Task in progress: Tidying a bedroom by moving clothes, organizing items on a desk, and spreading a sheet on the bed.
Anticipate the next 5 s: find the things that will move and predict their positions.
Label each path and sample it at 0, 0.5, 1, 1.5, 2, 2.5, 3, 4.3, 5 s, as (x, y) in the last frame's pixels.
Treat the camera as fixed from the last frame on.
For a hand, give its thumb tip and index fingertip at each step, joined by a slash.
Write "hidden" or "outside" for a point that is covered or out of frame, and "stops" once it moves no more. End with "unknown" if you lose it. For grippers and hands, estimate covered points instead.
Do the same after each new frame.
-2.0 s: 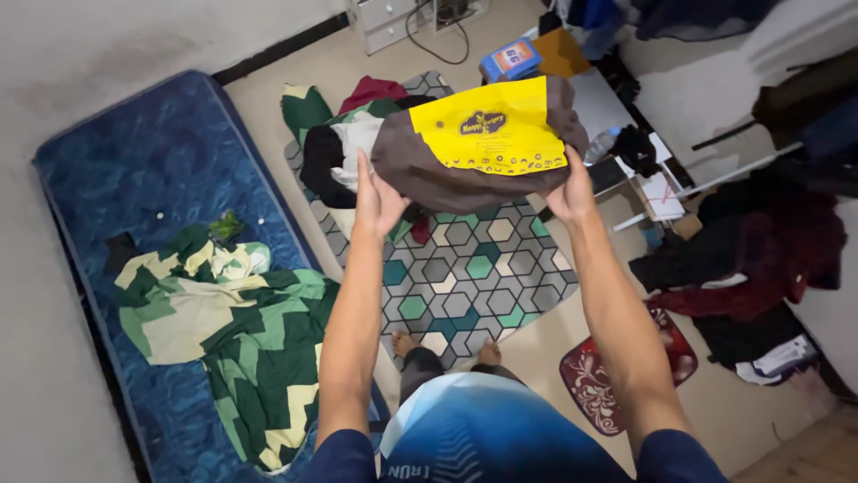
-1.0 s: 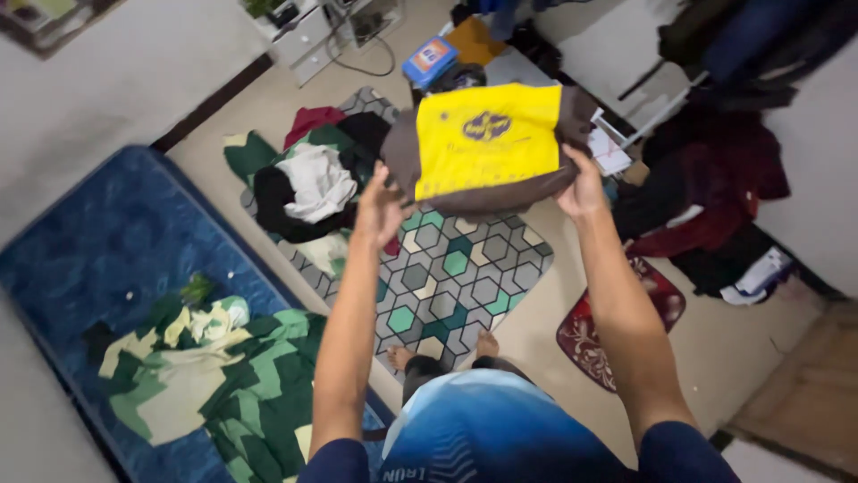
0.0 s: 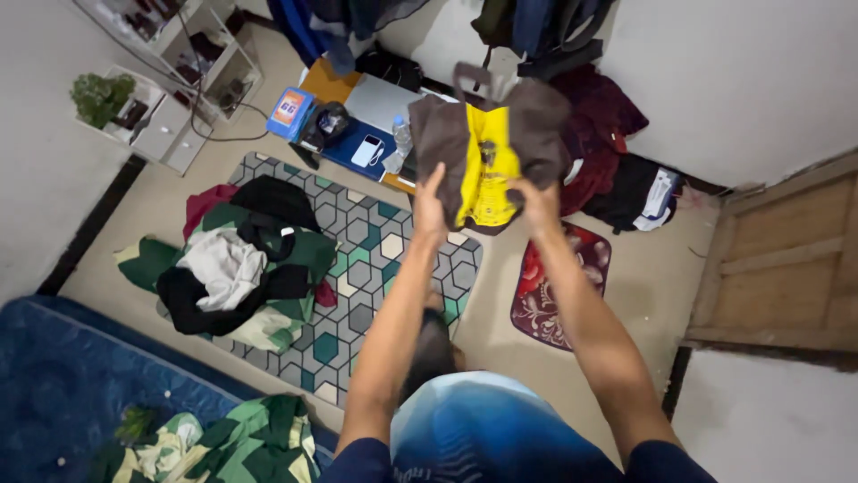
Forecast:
yellow and brown tote bag: (488, 154) (513, 150) (521, 159) (551, 144) (627, 118) (589, 115) (571, 99) (579, 80) (568, 82)
left hand: (440, 164)/(450, 154) (430, 150)/(433, 134) (445, 135)/(447, 125) (471, 105)/(453, 59) (660, 17)/(656, 6) outside outside outside (562, 31)/outside
right hand: (512, 181)/(518, 159) (631, 89)/(652, 81) (569, 122)/(567, 112) (600, 75)/(596, 80) (685, 30)/(695, 17) (588, 162)/(580, 140) (602, 163)/(596, 158) outside outside

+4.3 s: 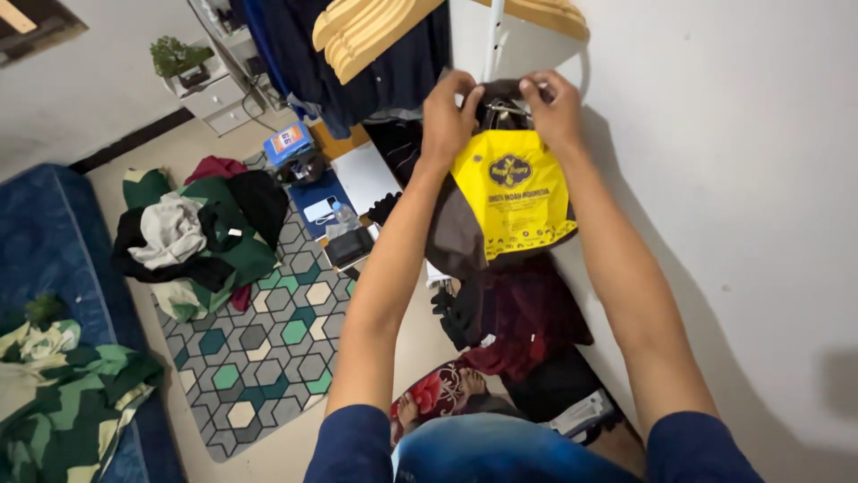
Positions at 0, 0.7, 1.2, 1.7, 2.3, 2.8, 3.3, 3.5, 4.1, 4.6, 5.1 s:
left hand: (478, 90)/(468, 85) (457, 142)/(432, 92) (322, 211)/(290, 179) (153, 399)/(127, 384) outside outside outside outside outside outside outside
right hand: (522, 82)/(524, 84) (529, 114)/(536, 84) (369, 173)/(370, 127) (241, 280)/(232, 260) (114, 340)/(116, 324) (6, 323)/(17, 313) outside outside outside outside (12, 313)/(9, 314)

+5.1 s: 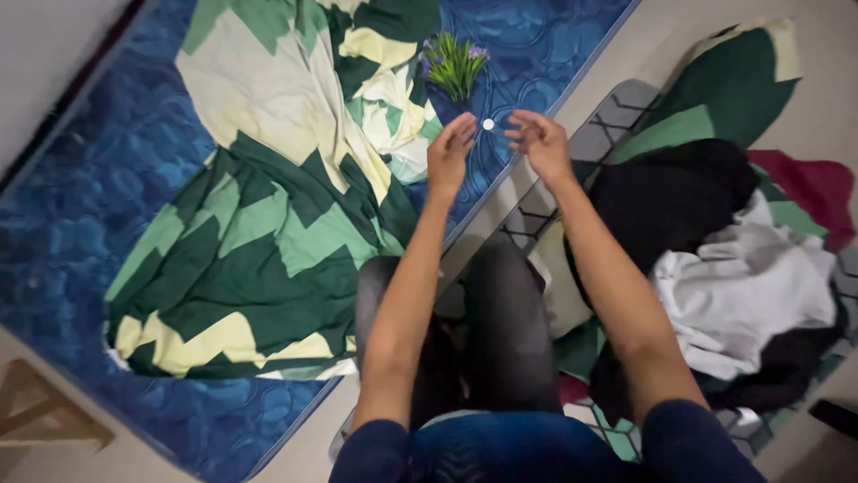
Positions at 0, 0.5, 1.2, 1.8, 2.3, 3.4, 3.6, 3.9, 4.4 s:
small silver coin: (488, 123) (467, 82) (438, 25) (418, 6) outside (401, 24) (419, 20) (513, 27) (755, 216)
small silver coin: outside outside outside outside outside (424, 32) (441, 26) (532, 34) (749, 219)
left hand: (461, 132)/(467, 118) (432, 135)/(438, 120) (427, 29)/(432, 20) (414, 9)/(414, 3) (404, 3)/(406, 0) (399, 31)/(399, 22) (414, 24)/(418, 14) (504, 30)/(513, 21) (742, 221)/(750, 212)
right hand: (525, 124)/(516, 112) (490, 114)/(492, 110) (447, 22)/(441, 22) outside outside (414, 21)/(410, 23) (428, 15)/(426, 10) (525, 30)/(524, 24) (770, 234)/(770, 224)

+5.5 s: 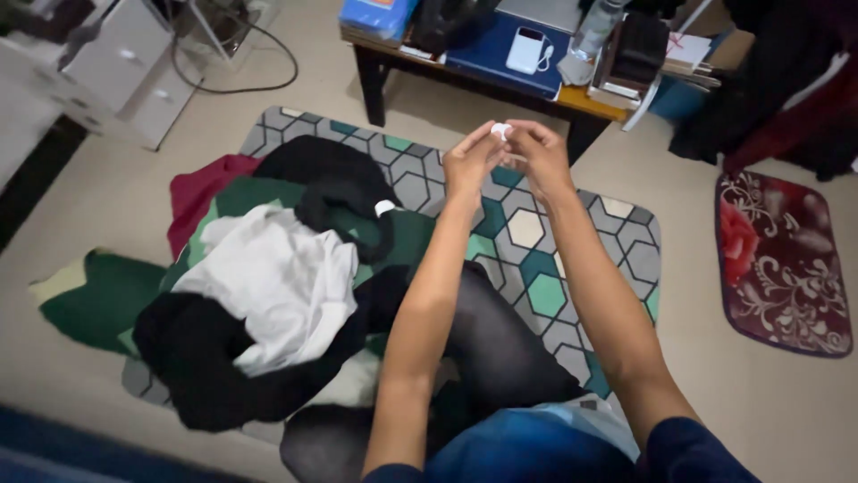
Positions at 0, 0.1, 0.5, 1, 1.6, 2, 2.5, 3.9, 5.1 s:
small silver coin: (497, 130) (513, 119) (521, 104) (518, 110) (517, 126) stops
small silver coin: (505, 131) (521, 119) (541, 102) (529, 112) (530, 130) stops
left hand: (495, 138)/(495, 127) (511, 122)/(510, 112) (522, 101)/(520, 97) (518, 99)/(517, 98) (491, 85)/(498, 84) (341, 133)/(336, 105) outside outside outside
right hand: (513, 131)/(507, 125) (528, 114)/(522, 111) (550, 96)/(548, 93) (536, 103)/(538, 106) (544, 97)/(542, 113) (425, 91)/(400, 78) (21, 370)/outside outside outside

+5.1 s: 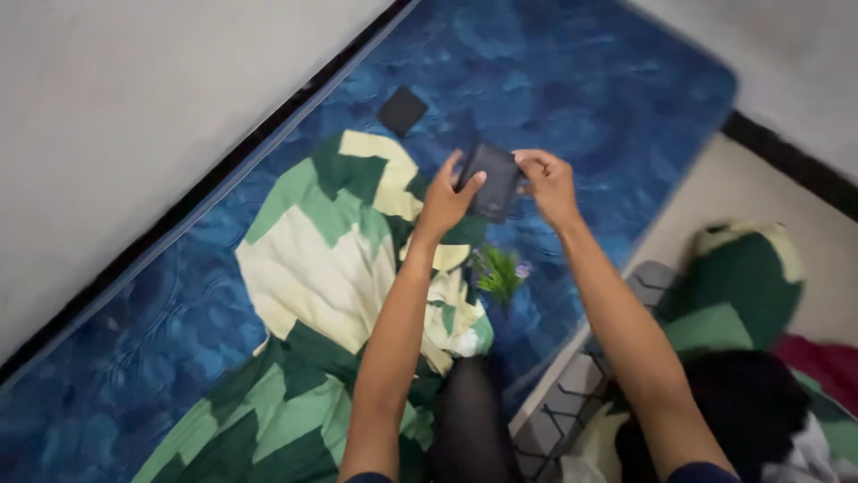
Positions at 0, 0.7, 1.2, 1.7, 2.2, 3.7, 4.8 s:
black wallet: (489, 181) (786, 265) outside outside outside outside outside
left hand: (477, 171)/(464, 149) (786, 265)/(793, 244) outside outside outside outside outside
right hand: (523, 157)/(515, 155) outside/(834, 266) outside outside outside outside outside

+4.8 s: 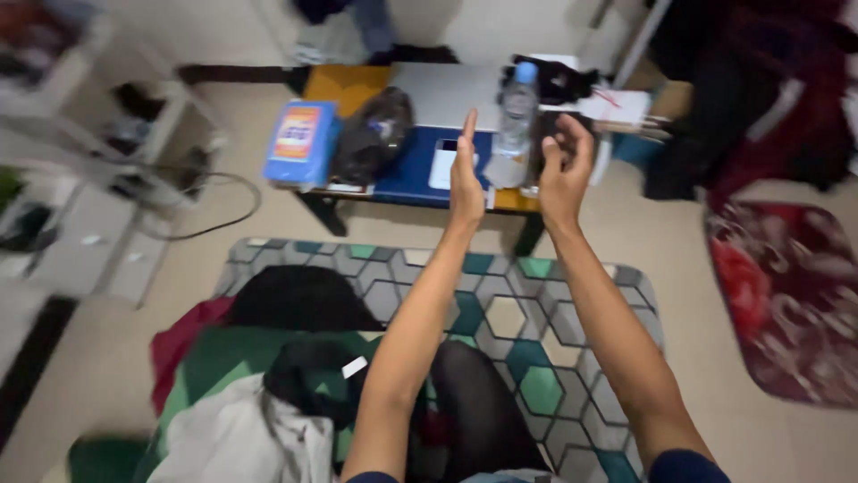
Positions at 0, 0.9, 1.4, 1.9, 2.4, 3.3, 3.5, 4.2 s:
left hand: (461, 141)/(475, 114) outside outside outside outside outside outside outside
right hand: (550, 140)/(561, 119) (146, 442)/(130, 398) outside outside outside outside outside outside

